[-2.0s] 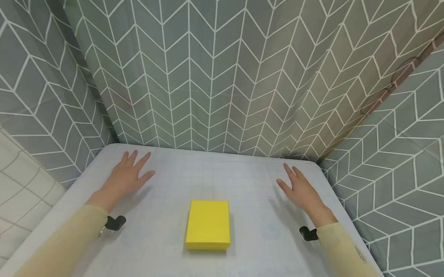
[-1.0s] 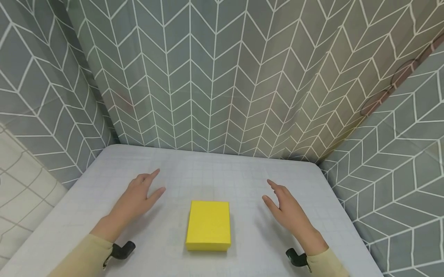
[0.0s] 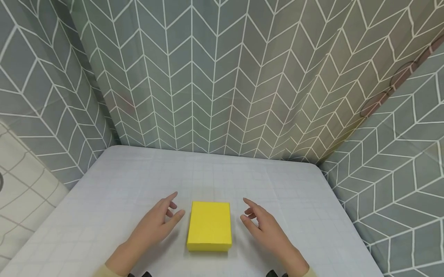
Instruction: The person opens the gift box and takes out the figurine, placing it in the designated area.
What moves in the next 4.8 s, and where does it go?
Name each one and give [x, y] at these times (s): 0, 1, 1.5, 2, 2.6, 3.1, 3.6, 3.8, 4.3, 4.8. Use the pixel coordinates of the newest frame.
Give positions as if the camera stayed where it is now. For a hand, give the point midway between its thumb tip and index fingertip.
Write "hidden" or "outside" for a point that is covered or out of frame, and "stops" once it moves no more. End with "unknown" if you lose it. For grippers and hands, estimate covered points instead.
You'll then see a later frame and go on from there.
yellow box lid with white interior: [210, 223] [210, 223] [209, 222] [208, 222] [209, 218] [207, 210] [199, 198] [196, 195] [187, 194] [176, 198]
left hand: [179, 204] [191, 220] [191, 219] [189, 219] [189, 217] [187, 210] [178, 199] [174, 198] [166, 200] [156, 206]
right hand: [240, 209] [227, 221] [225, 221] [225, 220] [226, 218] [225, 209] [217, 199] [213, 196] [203, 198] [192, 206]

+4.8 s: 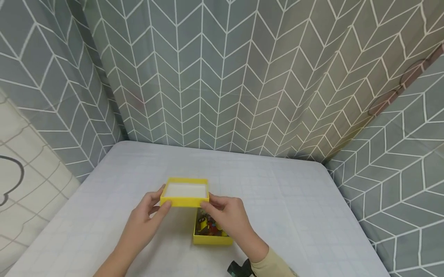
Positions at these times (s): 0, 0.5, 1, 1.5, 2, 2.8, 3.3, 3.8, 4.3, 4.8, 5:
yellow box lid with white interior: [185, 192] [166, 195] [146, 202] [128, 213] [122, 220] stops
left hand: [166, 200] [142, 205] [117, 217] [97, 229] [92, 236] [90, 239] [86, 237] [102, 223] [150, 219] [185, 219] [190, 220]
right hand: [201, 200] [181, 208] [156, 221] [139, 237] [136, 246] [130, 241] [132, 240] [143, 233] [190, 222] [226, 208] [231, 208]

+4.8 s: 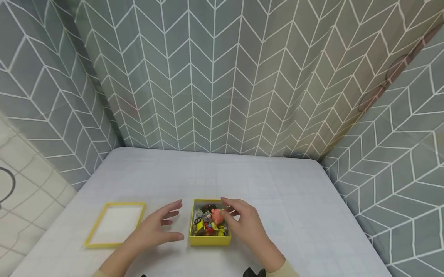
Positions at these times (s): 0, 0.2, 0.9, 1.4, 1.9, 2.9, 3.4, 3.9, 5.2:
pink-hooded yellow and green figurine: [219, 216] [219, 216] [219, 216] [219, 216] [219, 213] [221, 216] [220, 214] [221, 205] [237, 197]
left hand: [180, 220] [184, 221] [193, 221] [193, 218] [193, 218] [195, 221] unknown
right hand: [219, 208] [224, 208] [218, 210] [215, 213] [214, 213] [215, 218] [214, 217] [216, 207] [233, 198]

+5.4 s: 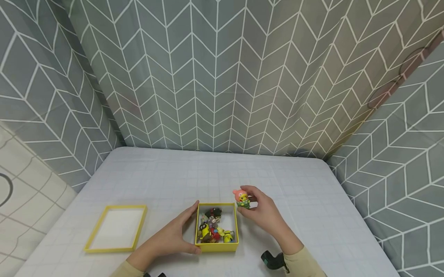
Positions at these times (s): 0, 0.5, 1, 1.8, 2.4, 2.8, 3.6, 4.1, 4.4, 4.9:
pink-hooded yellow and green figurine: [242, 199] [245, 196] [254, 193] [255, 188] stops
right hand: [238, 200] [242, 199] [251, 195] [252, 189] [252, 187] [251, 185] [255, 184] [254, 185] [247, 188] [234, 197]

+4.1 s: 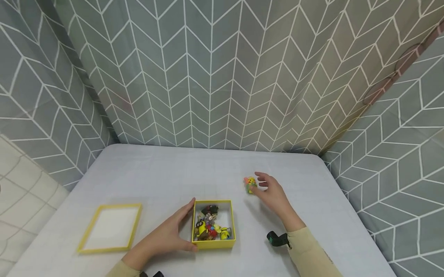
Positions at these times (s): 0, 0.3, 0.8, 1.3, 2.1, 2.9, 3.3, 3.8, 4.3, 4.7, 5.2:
yellow minion figurine with goggles: [201, 228] [201, 228] [201, 228] [201, 228] [201, 228] [201, 228] [200, 230] [200, 230] [200, 228] [201, 223] [206, 218]
right hand: [251, 183] [245, 186] [232, 195] [218, 206] [199, 228] [197, 231] [199, 233] [196, 236] [197, 235] [197, 230] [200, 222]

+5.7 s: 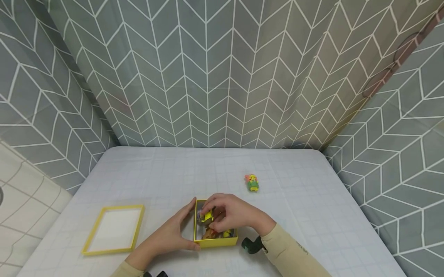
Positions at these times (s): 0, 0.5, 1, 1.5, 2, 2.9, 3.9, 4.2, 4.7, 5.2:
yellow minion figurine with goggles: [207, 216] [209, 211] [212, 204] [217, 196] [228, 189] [255, 182] [271, 179] stops
right hand: [204, 225] [203, 217] [208, 209] [213, 199] [226, 192] [252, 183] [270, 180] stops

